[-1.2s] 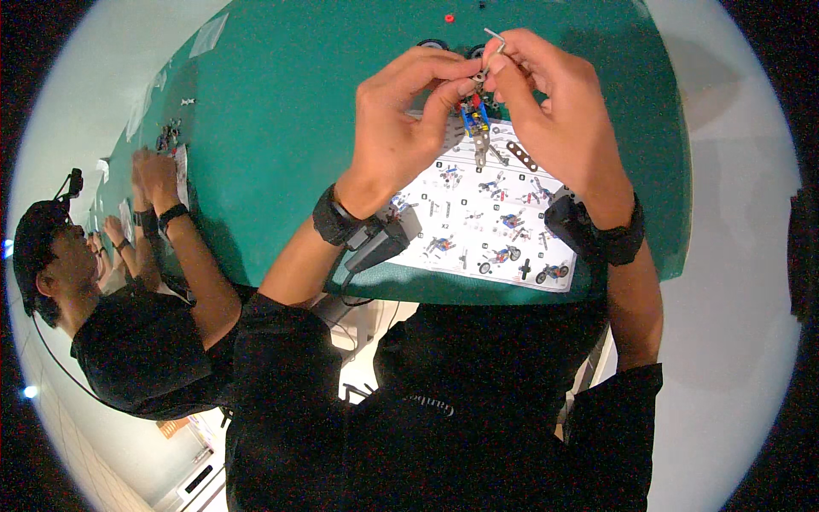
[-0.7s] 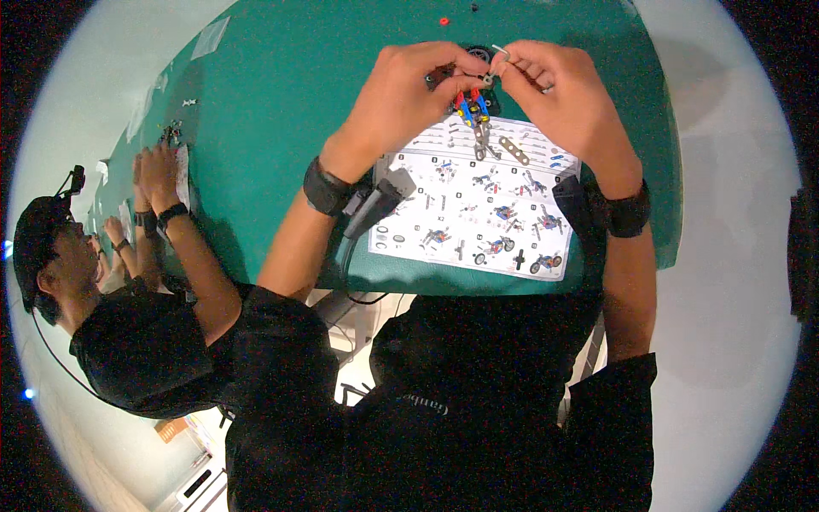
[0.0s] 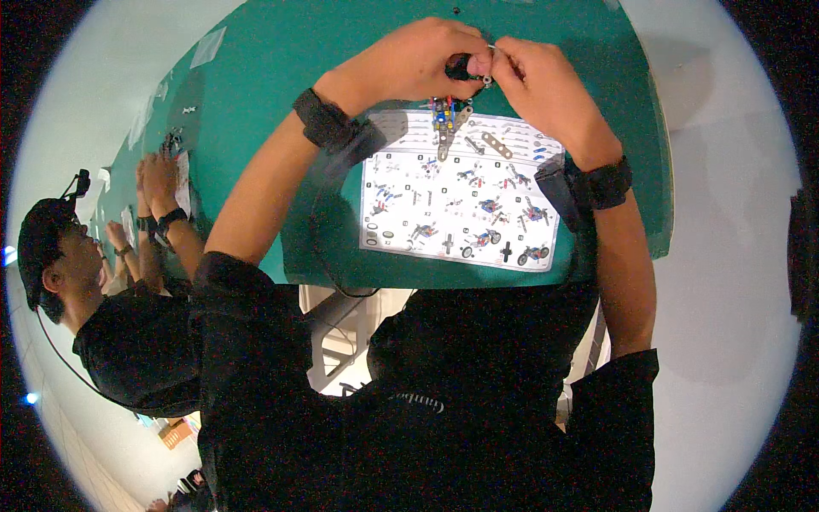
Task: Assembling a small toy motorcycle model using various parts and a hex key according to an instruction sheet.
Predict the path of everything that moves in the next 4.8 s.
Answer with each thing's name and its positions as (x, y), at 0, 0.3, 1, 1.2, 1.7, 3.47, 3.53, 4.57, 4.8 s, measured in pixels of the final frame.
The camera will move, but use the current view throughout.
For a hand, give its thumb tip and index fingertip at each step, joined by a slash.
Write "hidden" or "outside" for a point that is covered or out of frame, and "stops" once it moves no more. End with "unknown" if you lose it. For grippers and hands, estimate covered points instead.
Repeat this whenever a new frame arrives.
small metal bracket assembly: (486, 79) (485, 80) (483, 80) (471, 54) (431, 65) (444, 89) (443, 87) (432, 84) (433, 82)
silver hex key: (494, 49) (490, 45) (498, 46) (497, 44) (471, 57) (457, 89) (457, 88) (447, 88) (448, 86)
left hand: (473, 87)/(478, 65) (471, 86)/(476, 65) (470, 86)/(484, 70) (468, 66)/(470, 49) (427, 79)/(415, 52) (443, 98)/(441, 83) (444, 97)/(441, 82) (433, 102)/(433, 77) (433, 97)/(433, 71)
right hand: (488, 59)/(500, 64) (496, 52)/(497, 58) (500, 51)/(498, 54) (509, 38)/(501, 48) (496, 42)/(468, 57) (463, 89)/(466, 114) (465, 90)/(467, 109) (455, 88)/(446, 123) (456, 88)/(450, 116)

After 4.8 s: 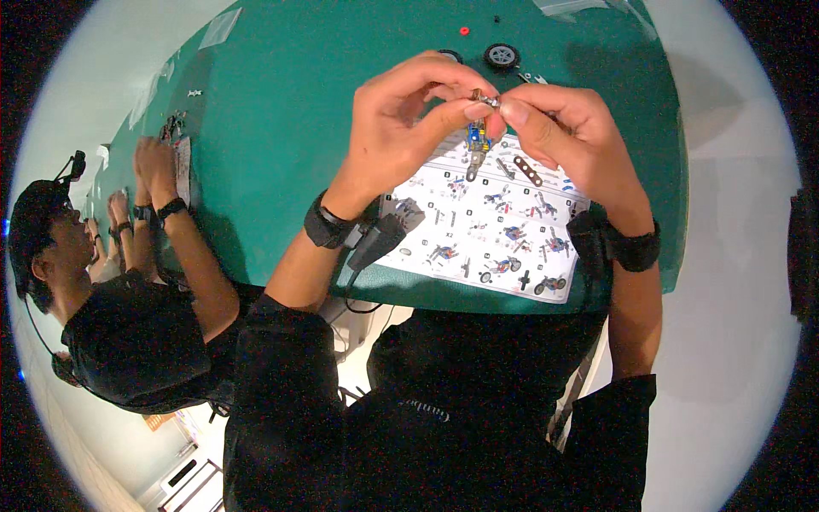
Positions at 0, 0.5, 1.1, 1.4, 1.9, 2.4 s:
small metal bracket assembly: (481, 97) (465, 73) (480, 88) (486, 92) (493, 88) (486, 83)
silver hex key: (498, 104) (499, 84) hidden hidden hidden hidden
left hand: (479, 113)/(483, 85) (464, 83)/(466, 64) (473, 102)/(482, 78) (476, 105)/(483, 82) (478, 99)/(487, 79) (478, 94)/(482, 79)
right hand: (509, 109)/(494, 136) (514, 97)/(508, 107) (516, 101)/(520, 84) (510, 105)/(510, 88) (510, 102)/(516, 87) (524, 96)/(528, 92)

